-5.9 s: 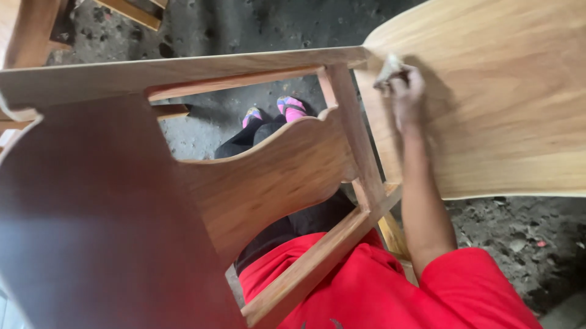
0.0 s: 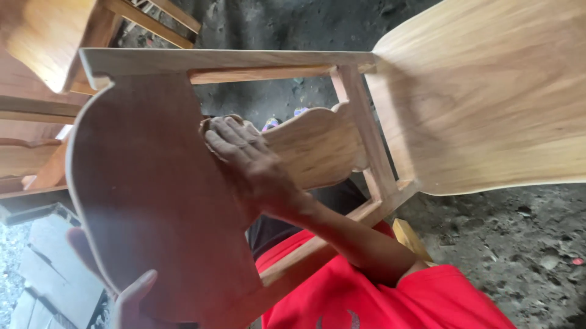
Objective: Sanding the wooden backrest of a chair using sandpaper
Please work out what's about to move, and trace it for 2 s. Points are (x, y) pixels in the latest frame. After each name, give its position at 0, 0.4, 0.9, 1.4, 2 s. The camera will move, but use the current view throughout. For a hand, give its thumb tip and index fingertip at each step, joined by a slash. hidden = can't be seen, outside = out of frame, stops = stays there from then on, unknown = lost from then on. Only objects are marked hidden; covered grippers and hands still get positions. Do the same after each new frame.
folded piece of sandpaper: (220, 130) (294, 118) (336, 145) (319, 178) (279, 176)
right hand: (224, 172)/(208, 135) (298, 143)/(288, 119) (329, 171)/(326, 153) (323, 195)/(315, 193) (291, 203)/(282, 203)

